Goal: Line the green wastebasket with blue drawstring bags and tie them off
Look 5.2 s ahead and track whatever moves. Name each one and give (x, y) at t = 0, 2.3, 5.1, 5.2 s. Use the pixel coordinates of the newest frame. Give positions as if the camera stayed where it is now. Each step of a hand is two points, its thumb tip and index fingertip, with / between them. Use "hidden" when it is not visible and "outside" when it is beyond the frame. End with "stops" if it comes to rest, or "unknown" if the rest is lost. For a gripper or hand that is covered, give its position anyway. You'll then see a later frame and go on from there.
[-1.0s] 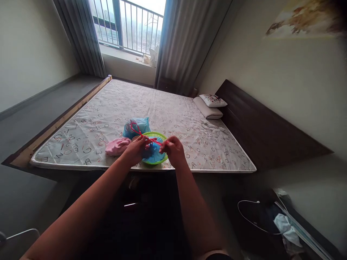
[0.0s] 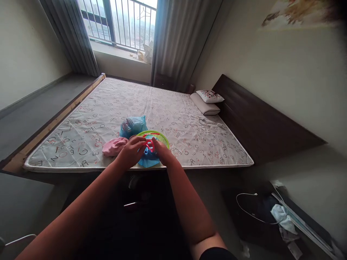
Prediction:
blue drawstring bag: (149, 155) hidden (79, 144) (79, 144)
green mesh wastebasket: (152, 147) (140, 148) (148, 148) (148, 148)
pink cloth: (114, 147) (114, 147) (109, 117) (109, 121)
left hand: (147, 146)/(149, 146) (131, 162)/(140, 166) (145, 165)/(144, 156) (145, 165)/(143, 155)

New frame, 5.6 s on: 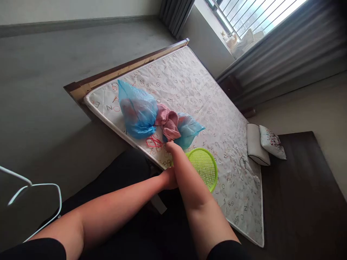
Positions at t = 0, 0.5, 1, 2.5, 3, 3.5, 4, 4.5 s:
blue drawstring bag: (187, 130) (182, 143) outside hidden hidden hidden hidden hidden

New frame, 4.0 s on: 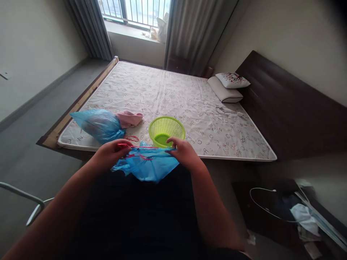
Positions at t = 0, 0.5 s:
blue drawstring bag: (147, 163) (148, 155)
left hand: (134, 150)/(132, 148) (123, 146)/(118, 142)
right hand: (169, 151)/(166, 143) (185, 141)/(184, 135)

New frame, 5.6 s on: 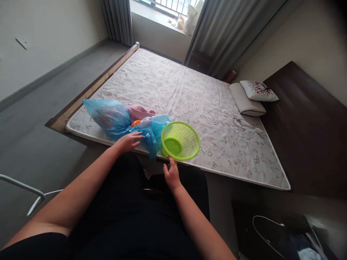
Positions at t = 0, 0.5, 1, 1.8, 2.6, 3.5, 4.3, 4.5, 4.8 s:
blue drawstring bag: (110, 118) (99, 120) (87, 164) (162, 202) (163, 206) (162, 208) (161, 205) (161, 204) (164, 211)
left hand: (139, 140)/(143, 137) (94, 130)/(94, 129) unknown
right hand: (165, 164)/(166, 155) (162, 169)/(159, 165) (139, 148)/(136, 152) (164, 191)/(163, 186) (154, 205)/(157, 200) (171, 192)/(164, 192) (162, 195)/(164, 195) (175, 187)/(174, 188) (176, 198)/(178, 197)

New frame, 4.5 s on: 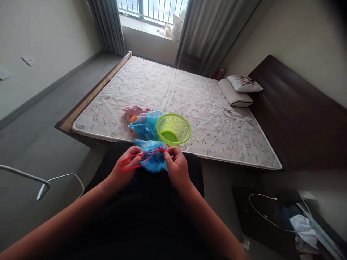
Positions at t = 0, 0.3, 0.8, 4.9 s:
blue drawstring bag: (152, 156) (153, 156) (155, 157) (137, 151)
left hand: (146, 155)/(144, 156) (144, 151)/(147, 146) (161, 159)/(159, 149) (132, 125)/(128, 117)
right hand: (164, 152)/(165, 154) (164, 156)/(166, 157) (150, 183)/(146, 187) (157, 154)/(157, 146)

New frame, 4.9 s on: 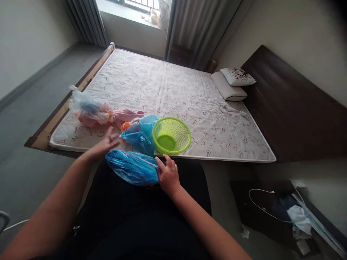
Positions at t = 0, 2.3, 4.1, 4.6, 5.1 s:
blue drawstring bag: (133, 168) (87, 134) (58, 152) stops
left hand: (123, 139)/(118, 127) (99, 122)/(96, 122) (114, 158)/(119, 148) (121, 150)/(121, 141) (119, 144)/(122, 140)
right hand: (156, 168)/(156, 158) (176, 176)/(171, 175) unknown

